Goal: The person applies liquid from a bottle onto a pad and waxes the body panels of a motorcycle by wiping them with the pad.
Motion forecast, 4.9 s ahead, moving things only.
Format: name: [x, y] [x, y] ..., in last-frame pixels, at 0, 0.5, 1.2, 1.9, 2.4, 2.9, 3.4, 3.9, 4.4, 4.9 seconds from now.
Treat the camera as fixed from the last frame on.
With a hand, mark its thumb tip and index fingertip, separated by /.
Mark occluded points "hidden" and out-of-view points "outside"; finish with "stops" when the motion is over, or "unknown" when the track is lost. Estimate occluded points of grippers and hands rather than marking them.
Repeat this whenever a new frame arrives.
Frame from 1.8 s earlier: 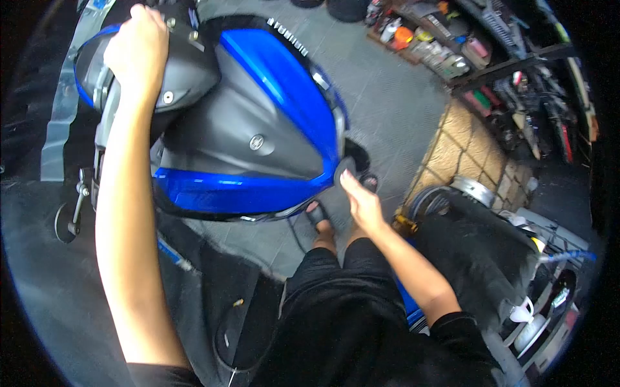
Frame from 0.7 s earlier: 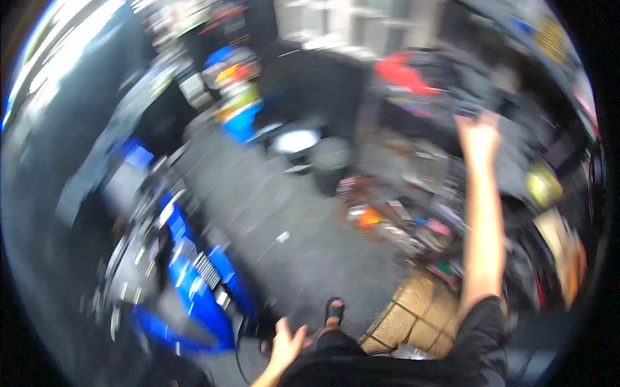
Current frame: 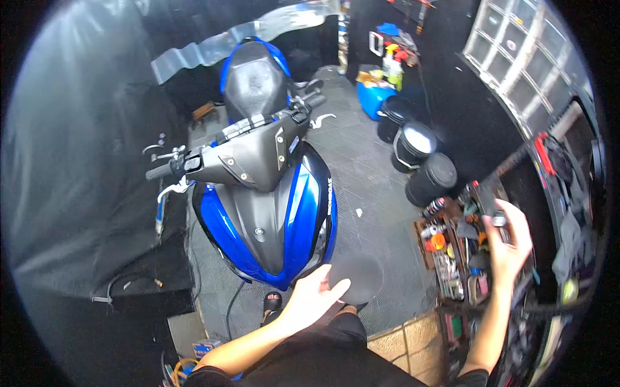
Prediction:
round black foam pad: [355, 279] [220, 286] [212, 278] [184, 244] [174, 257] [260, 305] [246, 261] [233, 248] [231, 251] [251, 266]
small amber glass bottle: [499, 223] [216, 282] [214, 278] [183, 265] [166, 272] [174, 274] [165, 247] [167, 248] [162, 237] [159, 232]
left hand: [347, 283]/[345, 272] [208, 290]/[219, 273] [198, 279]/[212, 270] [163, 263]/[157, 247] [164, 282]/[165, 266] [171, 273]/[175, 263] [161, 251]/[171, 244] [161, 251]/[171, 245] [158, 241]/[168, 233] [155, 237]/[165, 228]
right hand: [491, 222]/[500, 202] [230, 294]/[205, 268] [227, 284]/[203, 262] [172, 264]/[186, 255] [162, 276]/[174, 264] [262, 310]/[275, 317] [236, 263]/[249, 259] [227, 252]/[235, 246] [222, 249]/[233, 245] [239, 267]/[254, 263]

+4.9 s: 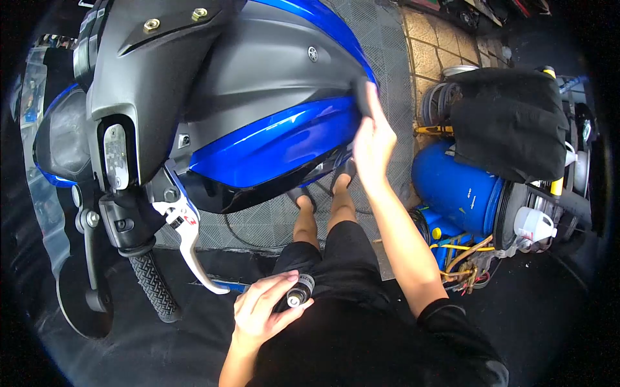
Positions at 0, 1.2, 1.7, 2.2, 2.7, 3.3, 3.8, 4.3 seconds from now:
round black foam pad: [365, 98] [347, 42] [391, 99] [400, 101] [414, 104] [257, 3] [323, 37] [312, 46]
small amber glass bottle: [299, 291] [370, 209] [401, 122] [428, 92] [410, 112] [327, 165] [347, 185] [353, 210]
left hand: [310, 300]/[291, 278] [381, 218]/[363, 187] [410, 124]/[384, 97] [435, 96]/[420, 78] [418, 120]/[396, 94] [341, 177]/[311, 141] [359, 200]/[336, 166] [367, 218]/[349, 186]
right hand: [363, 125]/[360, 92] [362, 68]/[344, 36] [413, 109]/[392, 88] [422, 114]/[401, 95] [433, 109]/[403, 83] [263, 21]/[245, 5] [343, 51]/[309, 31] [333, 65]/[302, 36]

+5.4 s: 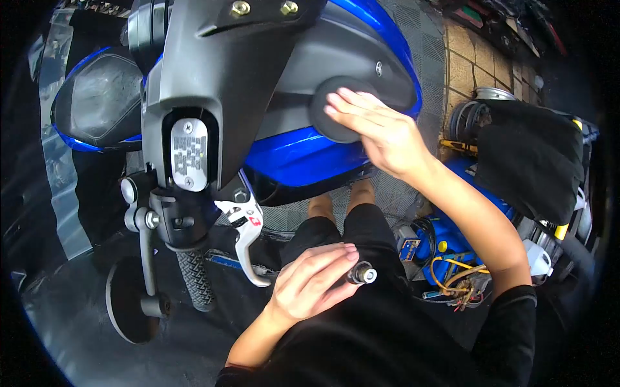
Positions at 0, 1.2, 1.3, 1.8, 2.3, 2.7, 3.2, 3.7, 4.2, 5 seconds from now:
round black foam pad: [343, 109] [417, 111] [412, 110] [375, 122] [398, 119] [348, 128] [393, 119] [421, 115] [416, 76] outside
small amber glass bottle: [358, 274] [387, 259] [391, 257] [401, 248] [402, 253] [390, 269] [371, 306] [399, 268] [463, 183] [484, 165]
left hand: [361, 274]/[352, 252] [390, 264]/[390, 238] [399, 263]/[398, 235] [406, 255]/[403, 226] [404, 259]/[400, 229] [382, 273]/[385, 246] [365, 308]/[367, 283] [404, 274]/[397, 244] [466, 197]/[459, 159] [490, 173]/[480, 139]
right hand: [354, 125]/[336, 108] [412, 117]/[415, 105] [405, 117]/[411, 105] [381, 148]/[375, 113] [401, 137]/[394, 109] [352, 155]/[337, 119] [272, 183]/[252, 153] [425, 134]/[424, 113] [416, 100]/[418, 67] [315, 5]/outside

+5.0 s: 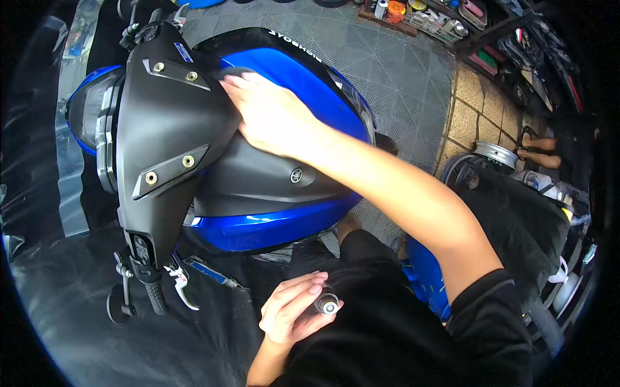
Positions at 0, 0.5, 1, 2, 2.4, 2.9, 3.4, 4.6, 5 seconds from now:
round black foam pad: [235, 85] [317, 149] [258, 201] [360, 189] [368, 162] [356, 109] [288, 104] [267, 249] [251, 265]
small amber glass bottle: [325, 301] [304, 320] [278, 323] [251, 332] [288, 310] [313, 301] [329, 288] [262, 327] [258, 346]
left hand: [346, 302]/[318, 285] [324, 321]/[293, 307] [291, 323]/[266, 310] [268, 337]/[244, 324] [305, 317]/[280, 301] [334, 307]/[305, 295] [347, 296]/[321, 281] [270, 332]/[261, 323] [265, 346]/[257, 343]
right hand: [239, 116]/[226, 84] [321, 178]/[310, 143] [277, 216]/[251, 200] [359, 204]/[367, 183] [364, 176]/[369, 153] [357, 128]/[355, 108] [287, 125]/[273, 109] [265, 260]/[261, 255] [254, 274]/[252, 267]

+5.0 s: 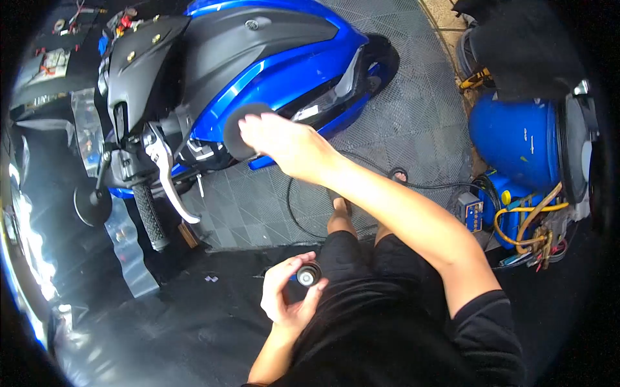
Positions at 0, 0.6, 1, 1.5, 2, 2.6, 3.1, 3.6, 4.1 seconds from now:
round black foam pad: [250, 132] [339, 198] [328, 202] [330, 205] [310, 199] [253, 123] [221, 112] [305, 77] [296, 62]
small amber glass bottle: [308, 275] [304, 221] [291, 224] [298, 225] [281, 217] [255, 238] [243, 239] [248, 238] [272, 232]
left hand: [326, 278]/[298, 262] [312, 225]/[303, 206] [298, 226]/[291, 209] [305, 228]/[299, 209] [290, 229]/[265, 207] [265, 249]/[239, 231] [255, 245]/[220, 237] [258, 242]/[232, 236] [283, 239]/[253, 229]
right hand: [263, 150]/[251, 132] [362, 191]/[353, 187] [348, 197]/[340, 195] [348, 201]/[341, 191] [323, 190]/[324, 173] [252, 142]/[237, 116] [206, 142]/[199, 119] [295, 91]/[294, 68] [272, 79]/[270, 57]

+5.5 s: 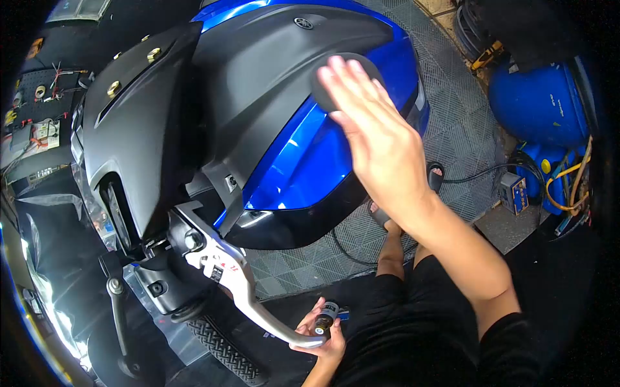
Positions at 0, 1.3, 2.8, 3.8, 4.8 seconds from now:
round black foam pad: [346, 87] [432, 92] [419, 152] [443, 125] [383, 203]
small amber glass bottle: [325, 318] [379, 300] [361, 322] [351, 313] hidden
left hand: [339, 317]/[304, 324] [393, 300]/[361, 295] [372, 320]/[346, 324] [359, 316]/[334, 313] [313, 321]/[306, 313]
right hand: [343, 116]/[328, 76] [431, 108]/[432, 84] [409, 173]/[412, 154] [435, 139]/[438, 128] [391, 198]/[403, 178]

